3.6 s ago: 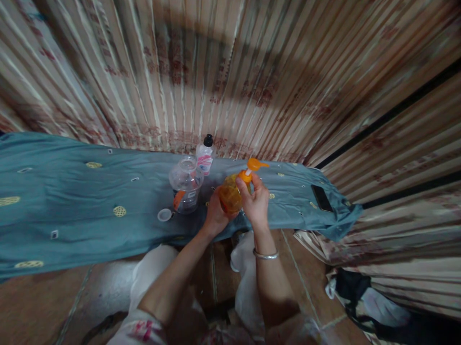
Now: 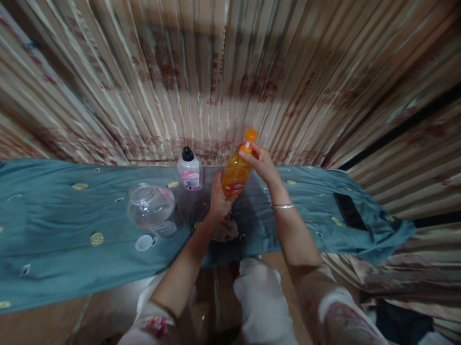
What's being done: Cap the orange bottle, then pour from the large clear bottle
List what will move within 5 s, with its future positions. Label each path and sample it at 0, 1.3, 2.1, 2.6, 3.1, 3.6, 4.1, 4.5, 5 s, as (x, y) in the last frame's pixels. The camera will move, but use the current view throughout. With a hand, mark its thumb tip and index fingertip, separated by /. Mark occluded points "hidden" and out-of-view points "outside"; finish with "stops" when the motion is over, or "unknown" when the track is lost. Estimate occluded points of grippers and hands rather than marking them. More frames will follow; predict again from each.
small clear bottle with pink label: (189, 172) (193, 176) (213, 233) (204, 252) (209, 266) (210, 262) (209, 254) stops
black bottle cap: (187, 154) (197, 152) (224, 218) (210, 232) (212, 246) (215, 239) (215, 234) stops
right hand: (238, 152)/(238, 147) (186, 174)/(196, 155) (203, 245)/(219, 216) (191, 245)/(196, 234) (197, 252)/(198, 239) (206, 246)/(217, 230) (206, 242)/(219, 228) (207, 242)/(217, 223) (206, 240)/(218, 223)

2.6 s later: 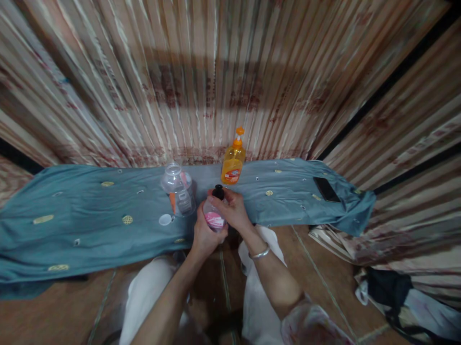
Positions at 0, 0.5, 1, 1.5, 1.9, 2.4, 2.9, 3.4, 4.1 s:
small clear bottle with pink label: (215, 213) (218, 222) (219, 219) (217, 216) stops
left hand: (225, 224)/(207, 202) (227, 232)/(215, 205) (232, 232)/(214, 200) (228, 228)/(210, 200) stops
right hand: (208, 197)/(209, 196) (212, 200)/(210, 199) (217, 198)/(222, 195) (216, 198)/(224, 195) (217, 198)/(222, 191) (217, 197)/(223, 192) (217, 196)/(223, 191) (217, 196)/(223, 191) (217, 198)/(226, 193)

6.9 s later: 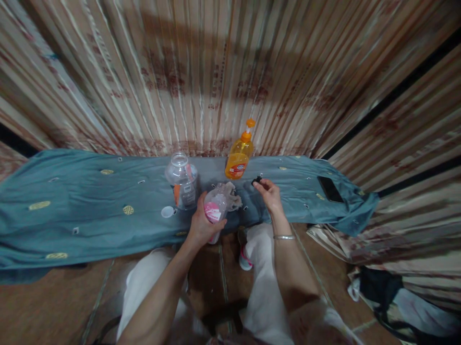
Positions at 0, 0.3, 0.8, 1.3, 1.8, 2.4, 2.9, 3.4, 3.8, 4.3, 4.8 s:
orange pump bottle: (239, 157) (239, 157) (239, 157) (240, 156) (247, 155) (253, 154) (258, 155) stops
small clear bottle with pink label: (215, 205) (215, 205) (218, 198) (218, 189) (219, 186) (218, 187) (216, 189) (212, 197) (214, 204) (209, 206) (210, 205)
black bottle cap: (256, 181) (257, 190) (257, 200) hidden hidden (255, 200) stops
left hand: (224, 219)/(209, 194) (223, 217)/(207, 192) (228, 210)/(209, 187) (231, 199)/(207, 179) (232, 197)/(209, 177) (230, 197)/(207, 177) (228, 200)/(205, 179) (224, 209)/(201, 185) (224, 217)/(201, 191) (219, 219)/(194, 191) (223, 218)/(195, 191)

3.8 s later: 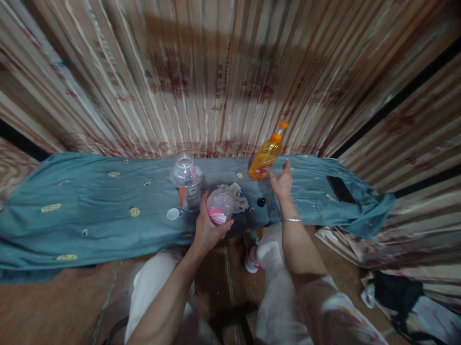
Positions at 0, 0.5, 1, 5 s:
small clear bottle with pink label: (220, 206) (214, 208) (215, 207) (237, 180)
large clear plastic bottle: (187, 182) (187, 182) (187, 182) (207, 167)
left hand: (230, 219)/(207, 192) (225, 221)/(199, 193) (229, 221)/(200, 193) (212, 197)/(197, 183)
right hand: (268, 170)/(283, 161) (228, 177)/(224, 173) (219, 224)/(224, 195) (235, 186)/(238, 179)

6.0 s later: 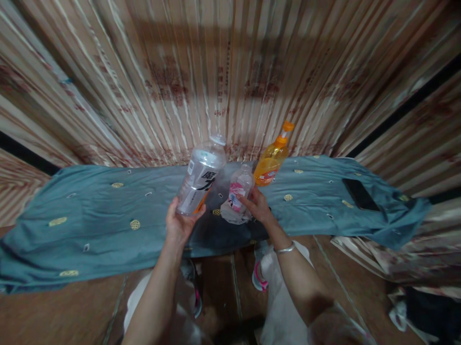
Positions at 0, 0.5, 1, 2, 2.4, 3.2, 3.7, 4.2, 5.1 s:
large clear plastic bottle: (200, 178) (194, 183) (194, 185) (193, 184) (190, 183) (188, 177) stops
left hand: (178, 195)/(185, 193) (166, 191)/(176, 191) (165, 192)/(174, 189) (163, 189)/(171, 185) (160, 187)/(166, 182) (154, 177)/(157, 174) (153, 171)/(156, 170) (150, 173)/(153, 171) (148, 180)/(163, 179)

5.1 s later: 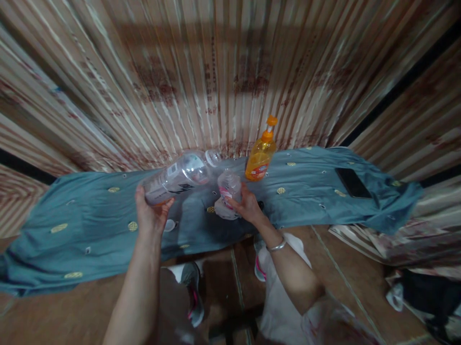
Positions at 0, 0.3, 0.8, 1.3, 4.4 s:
left hand: (137, 184)/(153, 181) (137, 184)/(147, 183) (140, 184)/(148, 182) (141, 185)/(150, 182) (135, 184)/(134, 175)

